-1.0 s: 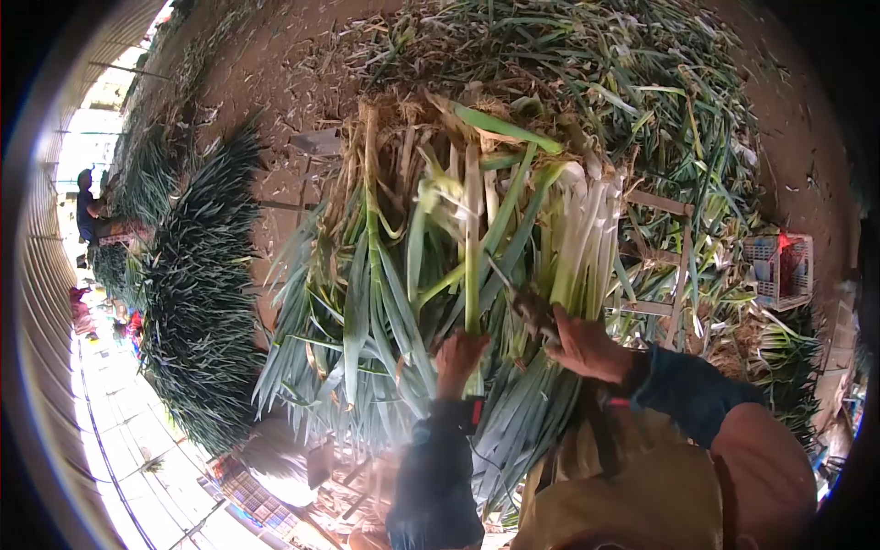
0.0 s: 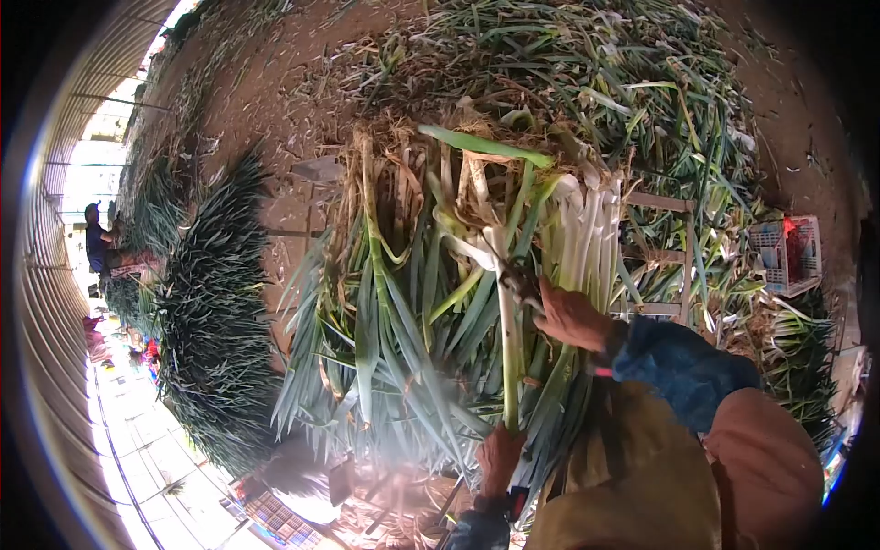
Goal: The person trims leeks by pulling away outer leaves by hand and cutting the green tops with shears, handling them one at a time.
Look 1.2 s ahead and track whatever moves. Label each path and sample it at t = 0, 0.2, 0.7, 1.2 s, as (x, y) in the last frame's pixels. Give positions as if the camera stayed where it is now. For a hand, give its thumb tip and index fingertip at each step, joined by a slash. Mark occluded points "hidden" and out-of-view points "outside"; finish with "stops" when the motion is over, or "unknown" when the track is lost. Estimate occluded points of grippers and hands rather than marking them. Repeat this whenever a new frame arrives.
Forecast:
leek with long white stalk: (510, 360) (533, 344) (519, 326) (519, 326)
leek with yellowish stalk and blue-green leaves: (377, 253) (377, 253) (369, 293) (429, 312)
metal trimming shears: (521, 286) (550, 341) (589, 310) (505, 364)
left hand: (526, 430)/(509, 430) (543, 402)/(526, 402) (401, 308)/(368, 303) (455, 359)/(455, 348)
right hand: (543, 323)/(551, 282) (571, 389)/(574, 345) (600, 347)/(603, 310) (535, 398)/(535, 356)

